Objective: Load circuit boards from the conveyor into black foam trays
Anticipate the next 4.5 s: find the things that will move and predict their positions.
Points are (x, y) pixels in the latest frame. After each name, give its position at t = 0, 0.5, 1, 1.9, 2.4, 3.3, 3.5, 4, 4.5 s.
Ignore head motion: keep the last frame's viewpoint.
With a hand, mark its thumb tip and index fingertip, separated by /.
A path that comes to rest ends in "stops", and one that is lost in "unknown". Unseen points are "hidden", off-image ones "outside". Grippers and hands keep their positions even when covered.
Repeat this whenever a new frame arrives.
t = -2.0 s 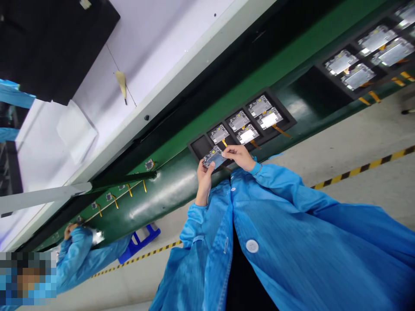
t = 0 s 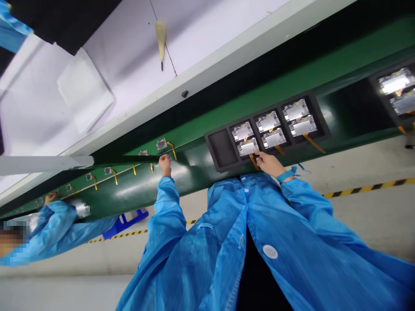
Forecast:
circuit board with orange ribbon: (161, 144) (162, 141) (160, 142) (237, 164) (233, 156) (220, 140) stops
circuit board with orange ribbon: (143, 154) (143, 154) (143, 154) (143, 154) (143, 154) (143, 154) (143, 154) (154, 147) (155, 145)
left hand: (169, 155)/(167, 155) (168, 145)/(159, 144) (164, 142)/(157, 143) (233, 166)/(224, 167) (230, 156)/(225, 153) (216, 151)/(211, 146) (208, 151)/(205, 148) (162, 148)/(158, 146) (161, 145)/(154, 143)
right hand: (256, 159)/(253, 154) (259, 158)/(255, 155) (257, 158)/(255, 154) (242, 156)/(244, 157) (243, 157)/(242, 154) (241, 162)/(238, 162) (235, 163)/(233, 164) (222, 164)/(221, 165) (216, 164)/(217, 165)

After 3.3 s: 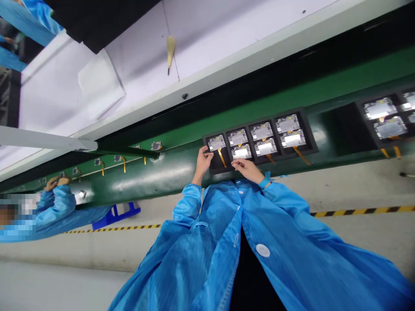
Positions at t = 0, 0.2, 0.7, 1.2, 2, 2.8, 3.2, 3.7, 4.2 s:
circuit board with orange ribbon: (156, 145) (156, 145) (154, 142) (154, 140) (207, 162) (215, 160) (215, 158) outside outside
left hand: (212, 153)/(207, 147) (204, 153)/(201, 149) (162, 145)/(159, 142) (162, 142)/(155, 139) (203, 162)/(198, 162) (217, 162)/(215, 162) (219, 160)/(213, 160) (212, 162)/(206, 158) (211, 160)/(206, 158)
right hand: (233, 165)/(230, 165) (227, 166)/(225, 167) (215, 165)/(215, 166) (210, 165)/(211, 166) (213, 161)/(214, 161) (223, 161)/(225, 160) (285, 139)/(285, 137) (304, 140)/(304, 139) (303, 143)/(306, 140)

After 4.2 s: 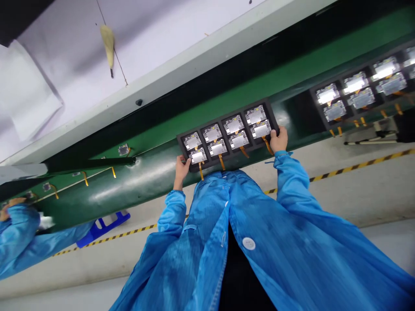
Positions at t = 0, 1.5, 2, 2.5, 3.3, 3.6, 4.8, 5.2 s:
black foam tray: (228, 136) (398, 61) (397, 77) (388, 78) stops
black foam tray: hidden (247, 135) (247, 135) (247, 135) (247, 135) (247, 135) (224, 146) (229, 148)
circuit board with orange ribbon: (124, 149) (124, 149) (124, 149) (124, 149) (124, 149) (124, 149) (124, 149) (163, 136)
left hand: (191, 159)/(185, 157) (334, 101)/(331, 97) (344, 107)/(343, 104) (331, 104)/(323, 105) unknown

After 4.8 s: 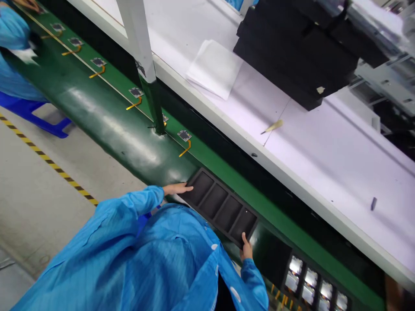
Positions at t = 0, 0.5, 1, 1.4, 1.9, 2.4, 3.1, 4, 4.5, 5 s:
circuit board with orange ribbon: (184, 136) (188, 136) (191, 135) (208, 178) (226, 204) (243, 220) (244, 217) (244, 213) stops
circuit board with orange ribbon: (163, 120) (163, 120) (163, 120) (163, 120) (163, 120) (163, 120) (163, 120) (176, 126) (180, 128) (191, 144)
left hand: (192, 184)/(189, 182) (190, 137)/(183, 131) (190, 137)/(189, 135) (203, 181)/(198, 178) (220, 205)/(216, 200) (240, 222)/(239, 218) (236, 222)/(236, 211) (179, 133)/(176, 125) (180, 134)/(176, 125) unknown
right hand: (241, 230)/(241, 232) (238, 230)/(239, 234) (242, 227)/(247, 230) (218, 192)/(217, 187) (229, 207)/(226, 207) (248, 225)/(243, 226) (235, 225)/(233, 223) (234, 218)/(238, 220) (218, 208)/(220, 206) (233, 217)/(237, 217)

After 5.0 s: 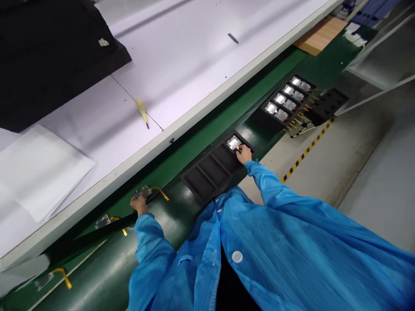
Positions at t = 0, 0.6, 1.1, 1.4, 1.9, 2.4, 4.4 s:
circuit board with orange ribbon: (160, 188) (191, 175) (235, 160) (245, 154) (242, 152) stops
circuit board with orange ribbon: (102, 222) (102, 222) (102, 222) (102, 222) (102, 222) (102, 222) (131, 196)
right hand: (236, 153)/(236, 150) (236, 152)/(235, 147) (244, 155)/(242, 156) (252, 150)/(251, 153) (250, 150)/(252, 149) (250, 151)/(250, 152) (222, 176)/(221, 175)

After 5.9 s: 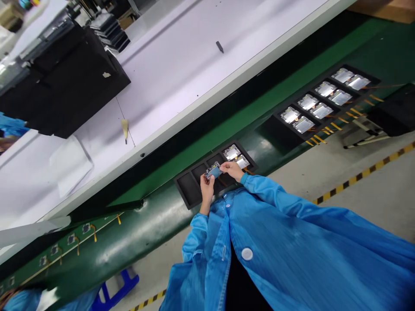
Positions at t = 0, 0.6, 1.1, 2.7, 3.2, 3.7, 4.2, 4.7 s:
circuit board with orange ribbon: (213, 171) (217, 162) stops
circuit board with orange ribbon: hidden hidden hidden hidden hidden (128, 230) (162, 203) (205, 183)
left hand: (213, 174)/(209, 174) (218, 165)/(217, 165) (215, 180)/(211, 177) unknown
right hand: (217, 169)/(220, 169) (229, 167)/(232, 168) (222, 175)/(220, 173) (211, 180)/(219, 177) (210, 178)/(214, 176) (190, 182)/(193, 180) (178, 194)/(181, 191) (212, 180)/(215, 181)

